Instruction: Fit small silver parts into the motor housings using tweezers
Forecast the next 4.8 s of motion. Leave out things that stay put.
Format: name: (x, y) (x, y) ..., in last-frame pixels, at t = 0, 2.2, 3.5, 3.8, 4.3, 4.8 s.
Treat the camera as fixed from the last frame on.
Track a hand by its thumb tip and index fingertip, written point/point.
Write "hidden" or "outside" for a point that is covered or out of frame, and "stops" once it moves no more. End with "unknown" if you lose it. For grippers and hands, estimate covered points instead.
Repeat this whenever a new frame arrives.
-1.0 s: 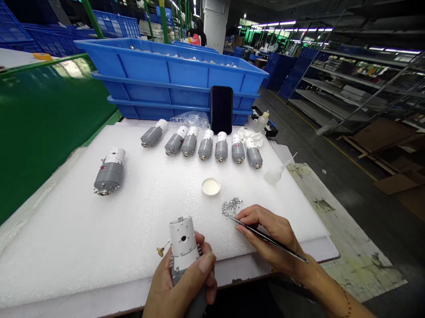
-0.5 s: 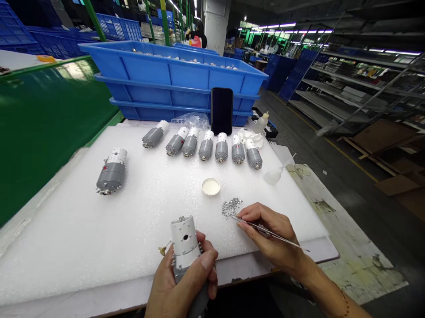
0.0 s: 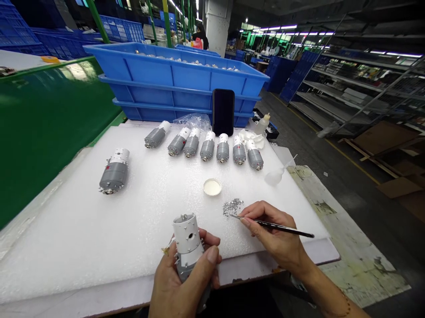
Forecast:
metal tweezers: (274, 226) (282, 283) (272, 277) (257, 193) (236, 185) (242, 194)
small silver part: hidden (215, 248) (205, 252) (215, 193) (210, 192) (209, 191)
right hand: (242, 218)/(247, 223) (236, 260)/(237, 275) (226, 260)/(227, 273) (224, 194)/(233, 205) (216, 188)/(221, 195) (222, 187)/(229, 197)

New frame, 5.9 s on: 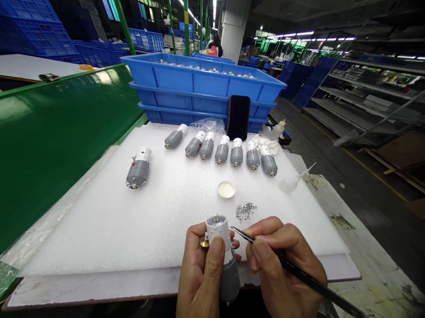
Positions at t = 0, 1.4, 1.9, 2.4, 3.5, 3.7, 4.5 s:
grey and white motor housing: (222, 258) hidden (209, 248) (210, 246) (222, 280) (226, 281) (227, 280)
metal tweezers: (289, 266) (287, 271) (281, 276) (276, 277) (315, 268) (317, 271) (274, 284)
small silver part: (232, 227) (228, 230) (225, 233) (224, 232) hidden hidden hidden
right hand: (260, 239)/(260, 254) (253, 241)/(256, 258) (249, 246)/(254, 264) (244, 248)/(249, 265) (265, 250)/(275, 253) (256, 255)/(262, 260) (249, 269)/(246, 275)

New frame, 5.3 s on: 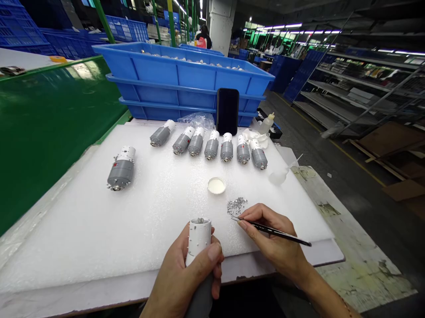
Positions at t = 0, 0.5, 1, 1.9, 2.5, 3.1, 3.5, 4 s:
grey and white motor housing: (199, 268) (204, 265) (203, 270) (200, 270) (199, 269) (195, 269) (190, 269) (196, 267)
metal tweezers: (271, 231) (284, 240) (269, 283) (279, 266) (269, 216) (237, 183) (252, 187) (271, 257)
small silver part: (232, 218) (232, 221) (220, 245) (216, 246) (221, 219) (215, 190) (217, 184) (205, 225)
left hand: (225, 236)/(217, 249) (226, 231)/(219, 238) (219, 232)/(217, 229) (216, 228)/(215, 233) (209, 229)/(213, 238) (204, 230)/(211, 238) (195, 229)/(205, 234) (205, 234)/(210, 233)
right hand: (241, 221)/(245, 225) (246, 228)/(249, 235) (241, 268)/(243, 276) (234, 255)/(240, 262) (236, 210)/(244, 225) (219, 186)/(225, 193) (223, 183)/(232, 193) (231, 232)/(232, 254)

